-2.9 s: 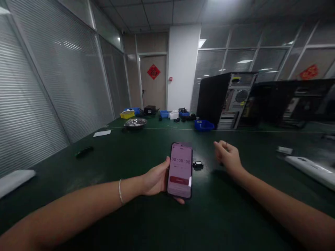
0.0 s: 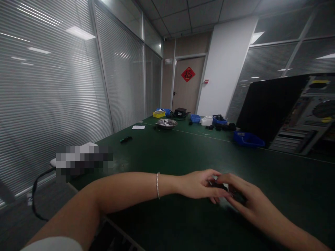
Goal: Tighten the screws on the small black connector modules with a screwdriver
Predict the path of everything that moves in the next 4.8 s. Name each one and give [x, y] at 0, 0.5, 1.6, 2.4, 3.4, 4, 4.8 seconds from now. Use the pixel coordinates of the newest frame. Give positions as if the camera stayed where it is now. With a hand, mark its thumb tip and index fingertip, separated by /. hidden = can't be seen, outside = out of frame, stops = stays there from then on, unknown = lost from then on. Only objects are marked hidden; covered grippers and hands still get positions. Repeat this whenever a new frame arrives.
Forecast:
small black connector module: [216, 185] [202, 173] [199, 170] [205, 175] [203, 171] [204, 176] [204, 173]
small dark-handled screwdriver: [234, 193] [233, 187] [228, 181] [223, 184] [220, 179] [221, 184] [223, 181]
left hand: [225, 198]/[227, 180] [209, 182]/[206, 173] [206, 176]/[209, 168] [206, 178]/[210, 171] [206, 172]/[207, 169] [207, 179]/[209, 174] [206, 175]/[206, 171]
right hand: [224, 194]/[215, 185] [227, 189]/[220, 181] [223, 184]/[216, 167] [219, 183]/[208, 173] [214, 177]/[208, 178] [214, 182]/[208, 184] [215, 179]/[209, 182]

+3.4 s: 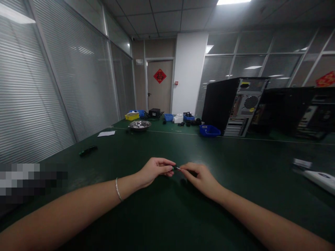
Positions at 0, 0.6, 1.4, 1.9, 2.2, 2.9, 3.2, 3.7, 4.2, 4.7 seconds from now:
left hand: [174, 169]/[176, 165] [175, 176]/[178, 170] [174, 172]/[175, 167] [172, 172]/[173, 162] [173, 171]/[175, 159] [174, 173]/[177, 164] [173, 174]/[177, 165] [175, 175]/[178, 167] stops
right hand: [181, 171]/[177, 174] [182, 177]/[177, 180] [183, 173]/[178, 178] [183, 174]/[180, 179] [184, 174]/[180, 175] [183, 175]/[180, 177] [183, 175]/[179, 178] [183, 176]/[179, 179] [183, 177]/[180, 180] [183, 178]/[180, 182]

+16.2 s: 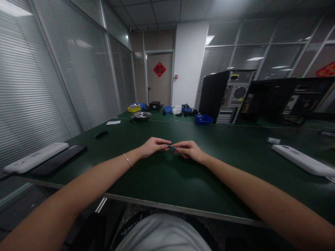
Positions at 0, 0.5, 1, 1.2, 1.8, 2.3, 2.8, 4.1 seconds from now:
small black connector module: [169, 146] [166, 146] [165, 153] [164, 154] [164, 149] [164, 147] [167, 146] [163, 146]
left hand: [169, 148]/[172, 143] [167, 145]/[169, 145] [168, 153]/[171, 152] [168, 149]/[170, 149] [165, 153]/[169, 147] [166, 154]/[170, 146] [166, 147]/[170, 143] [165, 150]/[168, 144]

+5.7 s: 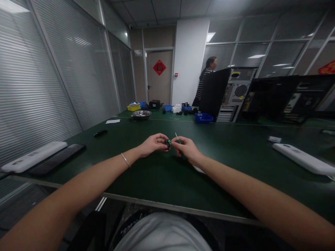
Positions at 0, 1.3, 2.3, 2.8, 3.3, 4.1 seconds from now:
small black connector module: [168, 144] [169, 146] [170, 143] [166, 139] [169, 136] [174, 133]
small dark-handled screwdriver: hidden [176, 144] [179, 143] [179, 144] [185, 141] [191, 137]
left hand: [168, 148]/[168, 140] [171, 151]/[173, 143] [169, 147]/[171, 143] [165, 138]/[166, 137] unknown

